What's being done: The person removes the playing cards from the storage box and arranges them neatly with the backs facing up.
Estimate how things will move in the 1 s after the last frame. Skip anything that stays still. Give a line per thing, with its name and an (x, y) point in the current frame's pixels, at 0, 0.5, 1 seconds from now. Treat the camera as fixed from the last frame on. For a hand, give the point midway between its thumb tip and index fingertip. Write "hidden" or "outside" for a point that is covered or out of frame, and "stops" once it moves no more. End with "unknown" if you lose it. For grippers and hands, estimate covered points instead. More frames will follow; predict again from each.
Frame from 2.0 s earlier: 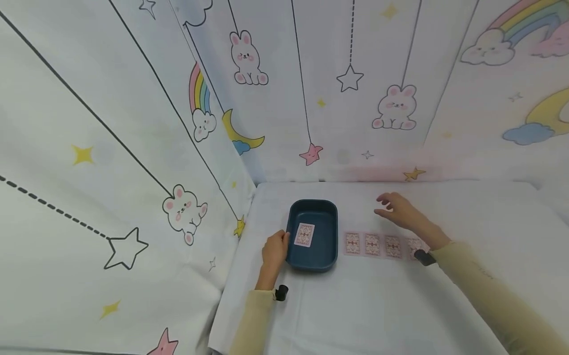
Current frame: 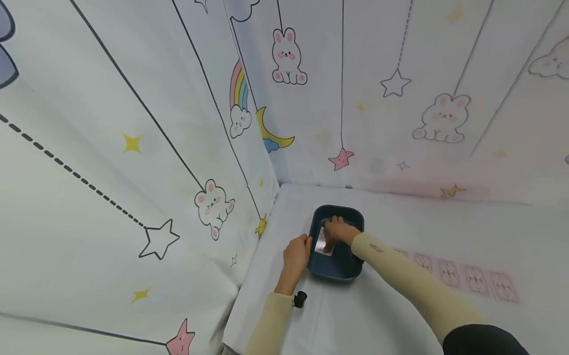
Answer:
red-backed playing card: (325, 242) (327, 238) (357, 240)
right hand: (328, 238) (331, 230) (361, 232)

